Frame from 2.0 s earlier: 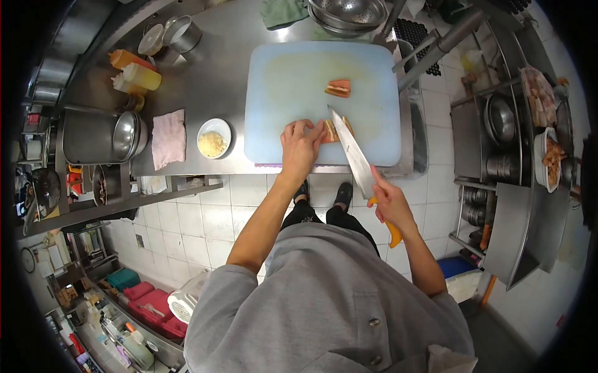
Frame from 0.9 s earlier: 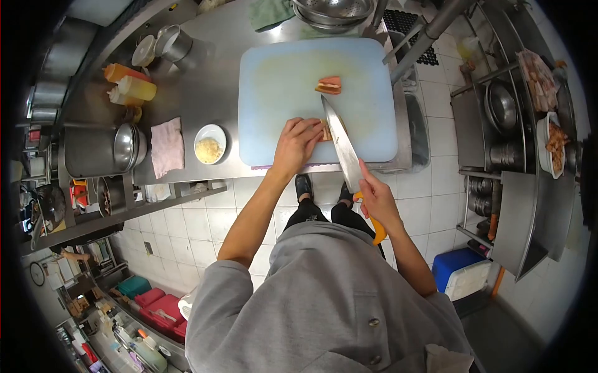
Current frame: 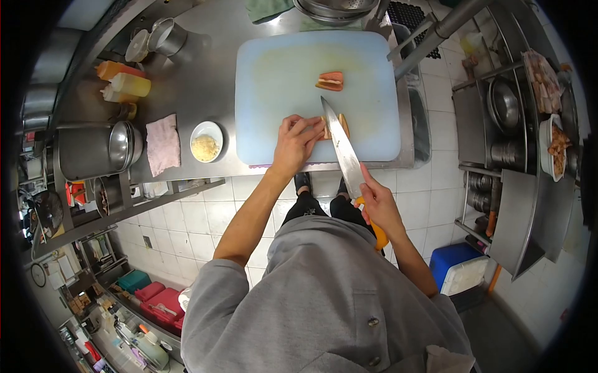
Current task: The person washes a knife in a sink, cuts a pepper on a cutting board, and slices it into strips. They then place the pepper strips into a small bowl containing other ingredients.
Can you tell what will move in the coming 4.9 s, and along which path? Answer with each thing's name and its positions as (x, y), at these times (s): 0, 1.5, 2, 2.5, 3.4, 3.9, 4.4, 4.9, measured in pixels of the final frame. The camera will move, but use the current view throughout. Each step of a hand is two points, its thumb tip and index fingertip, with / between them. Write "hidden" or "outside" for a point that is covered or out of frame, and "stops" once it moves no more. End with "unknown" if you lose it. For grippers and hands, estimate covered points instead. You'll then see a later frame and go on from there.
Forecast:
chef's knife with orange handle: (351, 170) (344, 171) (341, 173) (341, 178) (337, 180) (332, 178) (329, 189) (333, 197)
left hand: (320, 137)/(325, 124) (312, 138)/(312, 129) (313, 138)/(312, 128) (314, 138)/(313, 128) (313, 137)/(313, 128) (314, 137)/(313, 127) (308, 129)/(309, 114) (311, 127)/(312, 117)
right hand: (362, 188)/(360, 166) (355, 190)/(353, 168) (352, 193)/(351, 171) (351, 206)/(353, 184) (347, 200)/(346, 178) (341, 198)/(341, 178) (344, 213)/(343, 190) (349, 225)/(347, 202)

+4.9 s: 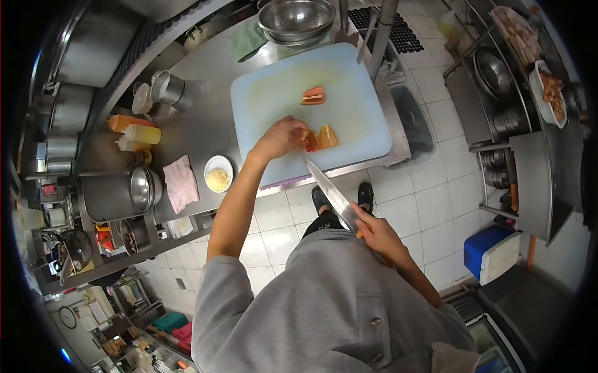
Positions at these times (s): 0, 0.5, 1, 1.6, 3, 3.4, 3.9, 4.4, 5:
chef's knife with orange handle: (338, 200) (357, 213) (333, 187) (329, 178) (324, 179) (322, 180) (323, 186) stops
red-green pepper piece: (313, 142) (313, 142) (293, 150) (300, 151) (310, 146) stops
yellowish pepper piece: (328, 137) (328, 137) (328, 137) (296, 153) stops
left hand: (304, 141)/(303, 132) (359, 133)/(366, 123) (288, 146)/(285, 139) (293, 153)/(287, 143) (295, 160)/(288, 149) stops
right hand: (358, 223)/(352, 203) (377, 237)/(373, 215) (348, 204)/(344, 183) (339, 190)/(336, 170) (335, 193)/(332, 173) (333, 194)/(331, 174) (335, 202)/(332, 182) stops

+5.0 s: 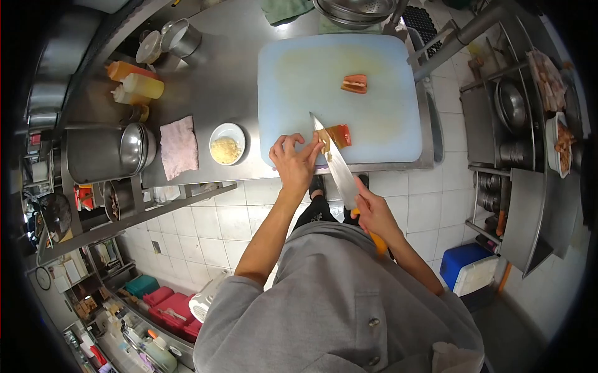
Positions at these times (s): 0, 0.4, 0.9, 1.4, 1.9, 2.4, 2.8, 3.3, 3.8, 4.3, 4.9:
chef's knife with orange handle: (345, 182) (343, 180) (339, 178) (393, 171) (450, 197) (459, 223) (396, 198) (439, 183) (398, 176) (388, 169) (373, 166)
red-green pepper piece: (341, 136) (341, 136) (341, 136) (341, 136) (341, 136) (345, 134) (309, 104) (293, 63) stops
yellowish pepper piece: (324, 140) (324, 139) (323, 138) (324, 139) (324, 139) (312, 128) (302, 120) (285, 74) stops
orange-red pepper piece: (354, 84) (354, 84) (354, 84) (354, 84) (354, 84) (354, 84) (354, 84) (354, 84) (347, 103) (350, 109) (350, 121)
left hand: (321, 147)/(316, 136) (320, 147)/(316, 136) (310, 141)/(305, 126) (305, 145)/(300, 131) (464, 170)/(477, 145) (347, 136)/(347, 117) (307, 108)/(301, 107) (343, 66)/(344, 57) (340, 97)/(336, 93) (346, 114)/(344, 102) (343, 121)/(342, 102)
right hand: (358, 202)/(355, 180) (354, 197)/(351, 175) (350, 194)/(346, 171) (399, 192)/(398, 171) (455, 205)/(454, 192) (460, 237)/(458, 221) (405, 223)/(405, 197) (435, 195)/(447, 175) (402, 198)/(404, 177) (394, 185)/(396, 160) (379, 177)/(380, 153)

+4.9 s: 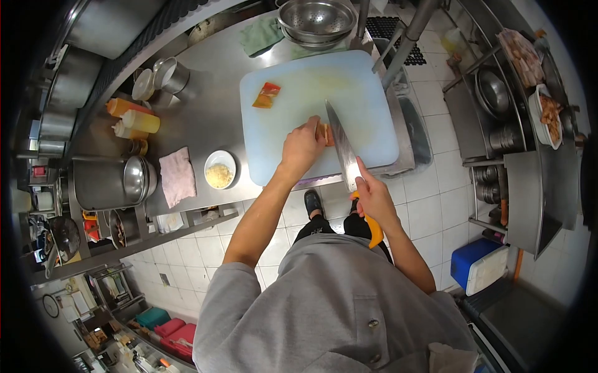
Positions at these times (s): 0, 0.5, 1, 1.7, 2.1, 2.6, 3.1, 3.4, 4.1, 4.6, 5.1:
left hand: (318, 136)/(315, 119) (324, 134)/(322, 123) (321, 135)/(319, 125) (320, 136)/(315, 125) (317, 138)/(314, 127) (319, 138)/(314, 126) (316, 147)/(313, 132) stops
right hand: (358, 182)/(356, 159) (360, 184)/(357, 164) (356, 187)/(354, 166) (354, 188)/(352, 169) (353, 184)/(351, 165) (350, 179)/(348, 161) (351, 178)/(349, 161) (350, 180)/(349, 161) (354, 191)/(352, 171) (351, 185)/(350, 166) (350, 185)/(349, 167)

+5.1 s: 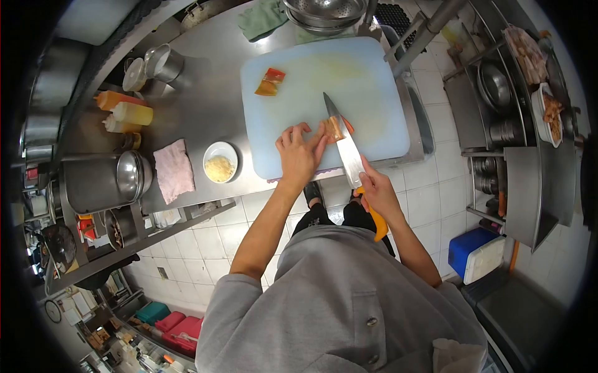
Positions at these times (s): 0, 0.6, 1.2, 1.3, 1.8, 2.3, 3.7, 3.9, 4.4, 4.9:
chef's knife with orange handle: (353, 165) (352, 169) (349, 169) (348, 169) (345, 176) (344, 182) (362, 207) (374, 215) (353, 168) (347, 160)
pale orange pepper pith scrap: hidden hidden hidden hidden hidden hidden (408, 97) (436, 126) hidden hidden
left hand: (324, 141)/(322, 126) (324, 140)/(322, 127) (324, 140)/(323, 126) (324, 140)/(322, 126) (324, 141)/(323, 126) (324, 140)/(321, 126) (395, 93)/(395, 87) (340, 123)/(348, 119) (325, 130)/(316, 117) (319, 134)/(316, 123)
right hand: (361, 177)/(359, 158) (360, 178)/(358, 159) (356, 182)/(355, 162) (357, 183)/(355, 162) (355, 191)/(353, 171) (353, 196)/(351, 175) (375, 220)/(370, 200) (387, 226)/(381, 207) (359, 180)/(358, 157) (354, 170)/(352, 149)

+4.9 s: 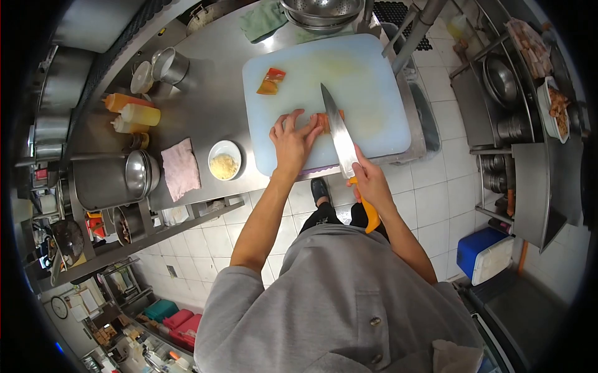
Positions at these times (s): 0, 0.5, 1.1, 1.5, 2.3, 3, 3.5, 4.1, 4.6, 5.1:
chef's knife with orange handle: (347, 156) (346, 160) (347, 162) (347, 166) (352, 181) (421, 208) (418, 152) (379, 149) (413, 171) (364, 140)
orange-red pepper piece: (327, 122) (328, 120) (328, 121) (329, 123) (324, 123) (342, 125) (326, 117) (282, 78) (331, 115) (336, 126)
left hand: (319, 131)/(316, 120) (319, 130)/(316, 119) (317, 131)/(313, 122) (318, 130)/(313, 121) (317, 131)/(313, 121) (358, 97)/(354, 92) (323, 117)/(318, 107) (276, 88)/(272, 82) (328, 131)/(334, 120) (331, 128)/(337, 121)
right hand: (354, 166)/(353, 145) (353, 171)/(351, 151) (353, 173)/(351, 153) (355, 177)/(352, 158) (365, 193)/(359, 173) (431, 224)/(426, 205) (432, 185)/(432, 159) (402, 183)/(392, 160) (422, 208)/(423, 182) (380, 176)/(378, 149)

